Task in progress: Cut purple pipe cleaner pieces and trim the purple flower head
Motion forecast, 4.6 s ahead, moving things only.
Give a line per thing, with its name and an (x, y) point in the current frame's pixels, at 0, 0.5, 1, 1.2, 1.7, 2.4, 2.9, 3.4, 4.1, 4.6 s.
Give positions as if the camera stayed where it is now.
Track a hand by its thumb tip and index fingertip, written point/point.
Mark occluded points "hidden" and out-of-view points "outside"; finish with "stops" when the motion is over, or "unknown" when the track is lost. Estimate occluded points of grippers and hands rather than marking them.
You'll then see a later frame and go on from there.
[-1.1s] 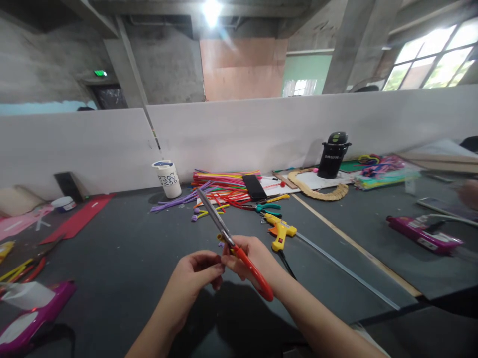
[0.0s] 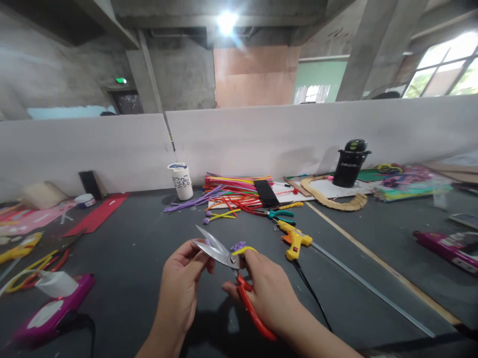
scissors with red and yellow handles: (235, 262) (233, 260) (232, 259) (231, 260) (227, 260) (226, 261) (226, 261) (227, 260) (233, 268) (250, 254)
small purple pipe cleaner piece: (208, 250) (205, 247) (206, 249) (204, 251) (201, 250) (199, 250) (199, 251) (201, 248) (196, 238) (200, 241)
left hand: (213, 247)/(211, 248) (210, 249)/(210, 251) (210, 250)/(211, 253) (208, 250)/(208, 254) (205, 249)/(204, 252) (204, 249)/(202, 253) (203, 249)/(200, 252) (202, 248)/(202, 247) (198, 239)/(197, 240) (205, 247)/(204, 247)
right hand: (224, 285)/(239, 270) (225, 279)/(241, 268) (225, 278)/(240, 268) (224, 279)/(239, 270) (219, 278)/(235, 271) (218, 279)/(235, 273) (216, 280)/(234, 274) (218, 276)/(234, 276) (240, 274)/(242, 255) (253, 259)/(255, 254)

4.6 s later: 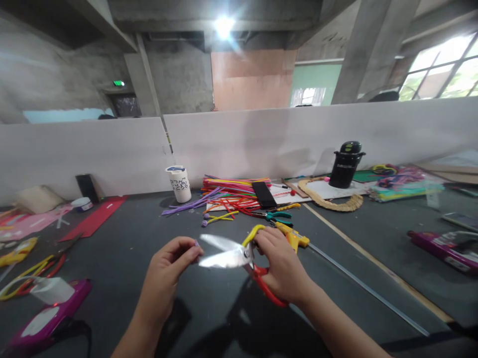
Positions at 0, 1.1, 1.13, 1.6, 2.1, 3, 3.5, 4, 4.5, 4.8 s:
scissors with red and yellow handles: (247, 257) (244, 248) (244, 249) (237, 254) (228, 260) (228, 262) (228, 262) (249, 243) (243, 247) (239, 250)
small purple pipe cleaner piece: (197, 245) (230, 266) (230, 266) (214, 253) (206, 255) (201, 255) (201, 255) (232, 265) (235, 267) (233, 270)
left hand: (202, 251)/(201, 250) (231, 272)/(230, 274) (231, 272)/(230, 275) (216, 257)/(213, 258) (207, 254)/(208, 252) (205, 253)/(207, 254) (204, 253)/(205, 252) (232, 269)/(233, 275) (231, 271)/(235, 272) (231, 275)/(237, 276)
right hand: (251, 262)/(252, 257) (235, 266)/(236, 270) (235, 267)/(236, 270) (230, 271)/(239, 265) (223, 277)/(236, 267) (221, 280)/(235, 271) (222, 276)/(236, 274) (236, 263)/(237, 267) (240, 268)/(240, 267) (240, 271)/(240, 270)

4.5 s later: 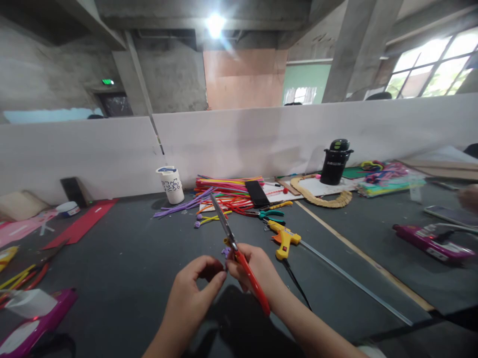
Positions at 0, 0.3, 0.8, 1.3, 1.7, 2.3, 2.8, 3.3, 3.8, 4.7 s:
scissors with red and yellow handles: (234, 248) (230, 251) (229, 259) (219, 263) (218, 264) (218, 265) (218, 266) (217, 264) (218, 261) (224, 258)
small purple pipe cleaner piece: (226, 268) (224, 272) (202, 255) (188, 256) (187, 257) (187, 256) (187, 256) (187, 255) (187, 256) (192, 256)
left hand: (221, 273)/(225, 274) (221, 277)/(228, 278) (205, 258)/(203, 259) (193, 257)/(192, 259) (193, 258)/(193, 258) (192, 258)/(192, 259) (191, 258)/(191, 258) (189, 256)/(188, 254) (192, 258)/(192, 258) (193, 255)/(192, 256)
right hand: (231, 269)/(231, 268) (231, 273)/(230, 271) (218, 281)/(231, 269) (210, 286)/(226, 269) (210, 286)/(226, 272) (209, 286)/(226, 275) (209, 283)/(225, 277) (210, 280)/(227, 280) (210, 283)/(229, 270) (218, 271)/(229, 275)

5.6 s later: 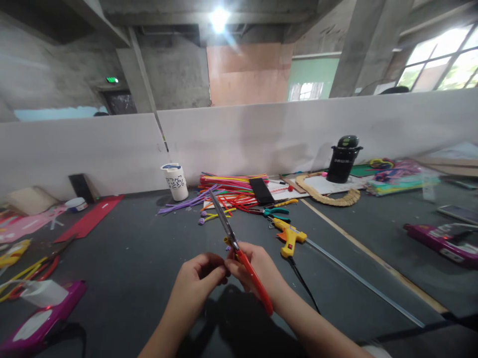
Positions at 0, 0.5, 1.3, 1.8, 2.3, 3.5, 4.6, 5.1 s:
scissors with red and yellow handles: (235, 246) (240, 243) (226, 257) (227, 257) (227, 260) (248, 239) (250, 238) (245, 241)
small purple pipe cleaner piece: (226, 265) (225, 264) (198, 248) (197, 250) (198, 248) (206, 258) hidden hidden
left hand: (225, 268)/(228, 269) (225, 267)/(224, 273) (202, 249)/(203, 250) (202, 250)/(202, 251) (202, 249)/(203, 248) (201, 262)/(206, 261) (232, 257)/(236, 260) (232, 256)/(228, 253)
right hand: (229, 266)/(230, 267) (229, 257)/(232, 260) (217, 278)/(233, 266) (222, 273)/(235, 266) (219, 279)/(232, 268) (240, 247)/(252, 253) (240, 243)/(250, 249) (238, 259)/(238, 262)

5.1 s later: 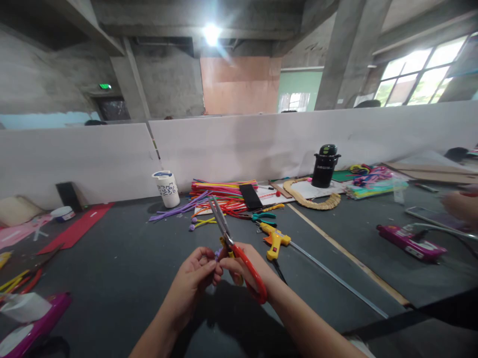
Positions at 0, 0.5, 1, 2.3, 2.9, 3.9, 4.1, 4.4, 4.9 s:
scissors with red and yellow handles: (230, 246) (233, 242) (227, 250) (223, 250) (217, 261) (215, 268) stops
small purple pipe cleaner piece: (218, 259) (220, 265) (220, 270) (218, 270) (192, 253) (185, 253) stops
left hand: (217, 260)/(214, 258) (221, 268)/(220, 276) (220, 271)/(223, 272) (218, 275)/(218, 277) (192, 255)/(193, 258) (188, 259)/(186, 255) (187, 258)/(187, 259) (187, 258)/(188, 262) (188, 258)/(189, 264)
right hand: (223, 263)/(223, 266) (227, 260)/(227, 263) (223, 268)/(225, 269) (223, 268)/(224, 270) (208, 285)/(220, 270) (205, 292)/(221, 278) (203, 293)/(220, 279) stops

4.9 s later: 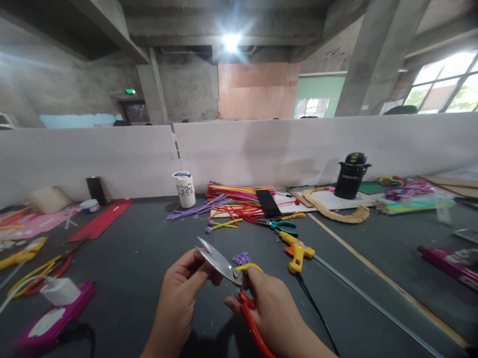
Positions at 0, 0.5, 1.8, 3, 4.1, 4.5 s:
scissors with red and yellow handles: (238, 276) (241, 273) (249, 261) (239, 275) (235, 277) (235, 277)
small purple pipe cleaner piece: (209, 256) (211, 256) (235, 273) (211, 254) (209, 258) (208, 258)
left hand: (215, 261)/(216, 267) (215, 261)/(215, 261) (238, 274)/(235, 277) (218, 265)/(217, 263) (216, 261)/(214, 260) (215, 261)/(213, 263)
right hand: (226, 298)/(243, 291) (229, 295)/(246, 294) (242, 279)/(251, 281) (229, 300)/(245, 285) (223, 298)/(242, 293) (224, 298)/(241, 293)

